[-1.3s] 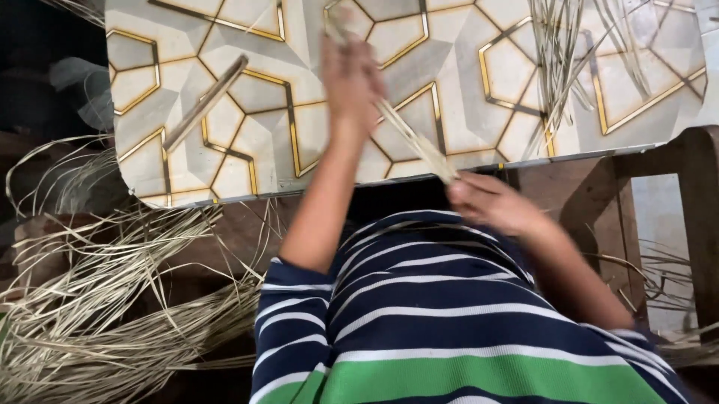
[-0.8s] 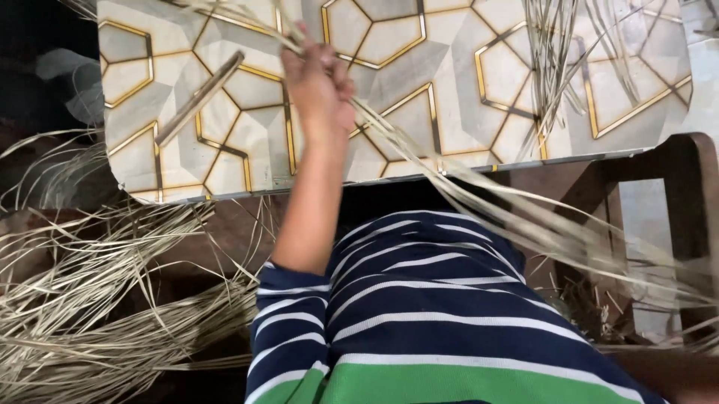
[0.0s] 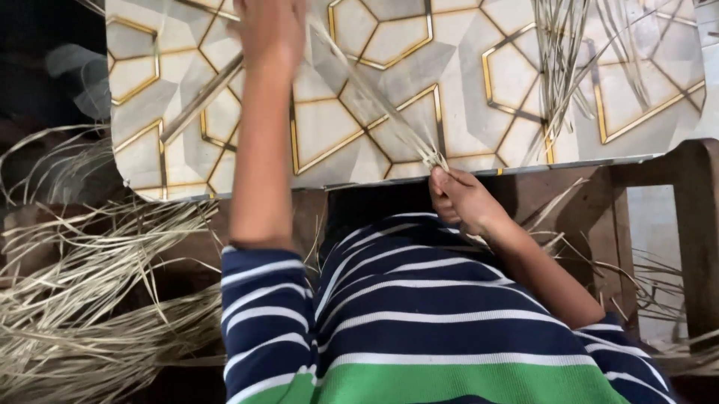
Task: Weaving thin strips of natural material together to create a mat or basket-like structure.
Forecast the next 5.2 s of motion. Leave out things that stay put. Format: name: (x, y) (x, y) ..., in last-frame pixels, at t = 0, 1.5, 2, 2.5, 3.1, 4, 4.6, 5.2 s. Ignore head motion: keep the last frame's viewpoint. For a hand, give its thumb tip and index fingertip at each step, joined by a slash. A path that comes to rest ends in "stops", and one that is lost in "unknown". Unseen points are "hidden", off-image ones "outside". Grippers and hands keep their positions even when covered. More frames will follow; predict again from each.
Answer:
partly woven bundle of straw strips: (433, 160) (419, 151) (416, 148) (433, 155) (434, 145) stops
single long straw strip: hidden hidden hidden hidden (531, 177) (460, 240) (444, 214) (462, 236)
right hand: (434, 168)/(437, 193) (507, 217)/(499, 223) (654, 203)/(651, 189) (540, 164)/(539, 161) (523, 183)/(527, 184) (670, 184)/(659, 181) (520, 124)/(518, 131) (472, 230)/(462, 228)

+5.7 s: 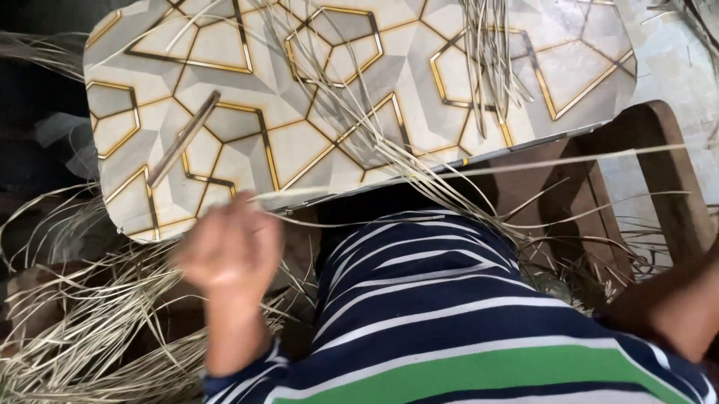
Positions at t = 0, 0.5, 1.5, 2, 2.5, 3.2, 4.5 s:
partly woven bundle of straw strips: (382, 146) (382, 146) (381, 147) (378, 153) (370, 158) (371, 162) (373, 167)
single long straw strip: (472, 172) (429, 190) (350, 179) hidden hidden hidden hidden
left hand: (209, 238)/(209, 238) (405, 195)/(411, 191) (258, 175)/(257, 161) (375, 147)/(366, 155) (365, 156)/(367, 159) (369, 164)/(366, 164) (373, 170)/(369, 168)

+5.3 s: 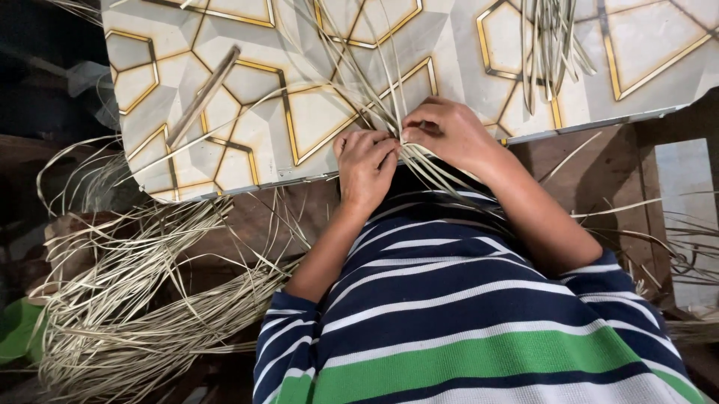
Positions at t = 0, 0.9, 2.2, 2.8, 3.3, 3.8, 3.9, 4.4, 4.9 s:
right hand: (405, 136)/(404, 127) (403, 146)/(399, 137) (408, 153)/(409, 153) (414, 151)/(414, 143) (412, 148)/(420, 151) (414, 155)/(421, 139) (415, 151)/(420, 139) (411, 163)/(413, 159) (660, 48)/(665, 43)

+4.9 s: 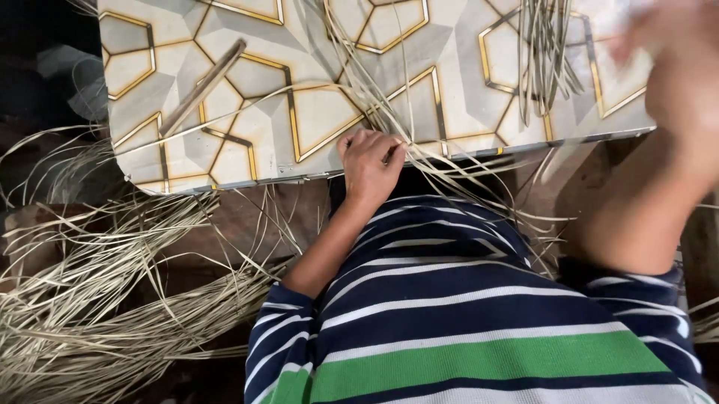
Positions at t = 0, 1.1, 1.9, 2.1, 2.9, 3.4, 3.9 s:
left hand: (404, 144)/(403, 148) (415, 134)/(415, 134) (402, 89)/(410, 110) (284, 4)/(295, 19) (397, 142)/(392, 138) (401, 141)/(396, 138) (407, 138)/(408, 132)
right hand: (646, 71)/(651, 67) (425, 144)/(417, 168) (408, 167)/(422, 184) (419, 159)/(428, 181) (417, 152)/(415, 173) (523, 180)/(524, 157) (425, 148)/(421, 139)

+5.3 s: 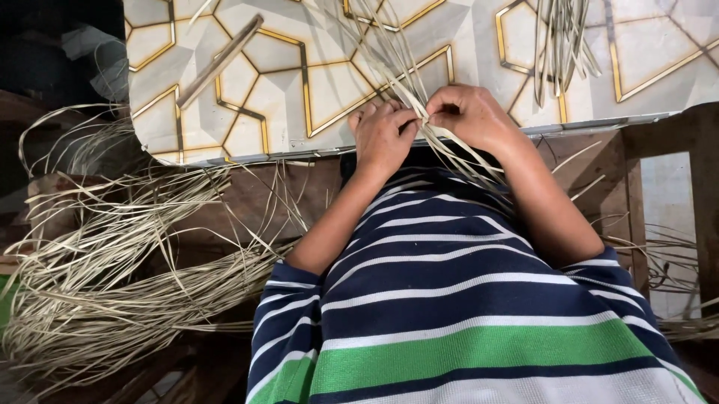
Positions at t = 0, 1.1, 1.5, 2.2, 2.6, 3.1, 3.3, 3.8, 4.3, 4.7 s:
left hand: (418, 120)/(417, 120) (392, 114)/(394, 91) (407, 117)/(410, 107) (420, 118)/(414, 116) (401, 127)/(399, 119) (420, 119)/(413, 115) (417, 117)/(415, 118) (412, 118)/(413, 116) (413, 123)/(413, 120) (418, 121)/(416, 122)
right hand: (430, 125)/(427, 117) (424, 120)/(424, 110) (423, 117)/(421, 105) (425, 118)/(423, 111) (423, 118)/(422, 114) (423, 118)/(423, 113) (428, 110)/(424, 105) (420, 114)/(421, 109) (432, 123)/(429, 119) (422, 151)/(423, 146)

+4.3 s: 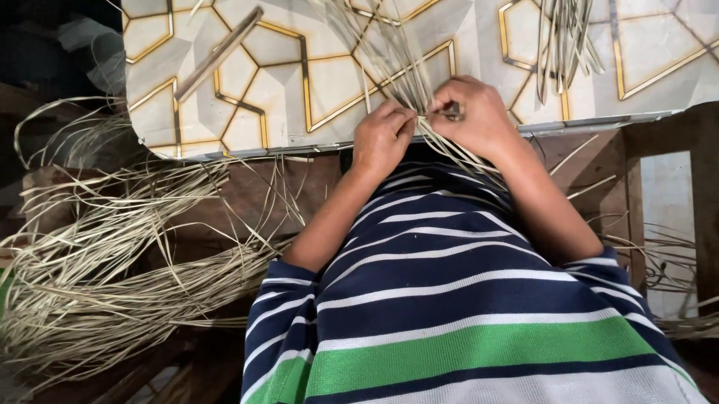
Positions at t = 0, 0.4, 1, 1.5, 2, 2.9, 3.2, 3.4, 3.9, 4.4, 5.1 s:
left hand: (416, 119)/(415, 116) (420, 116)/(418, 118) (422, 117)/(421, 118) (425, 124)/(426, 122) (418, 109)/(416, 112) (414, 118)/(413, 111) (407, 117)/(389, 104) (434, 130)/(379, 75) unknown
right hand: (434, 118)/(432, 115) (424, 147)/(426, 142) (431, 136)/(436, 131) (435, 99)/(438, 97) (489, 70)/(499, 78) (442, 109)/(410, 147) (432, 119)/(415, 138) (416, 128)/(409, 151) (431, 121)/(428, 142) (429, 121)/(426, 142) (437, 117)/(441, 112)

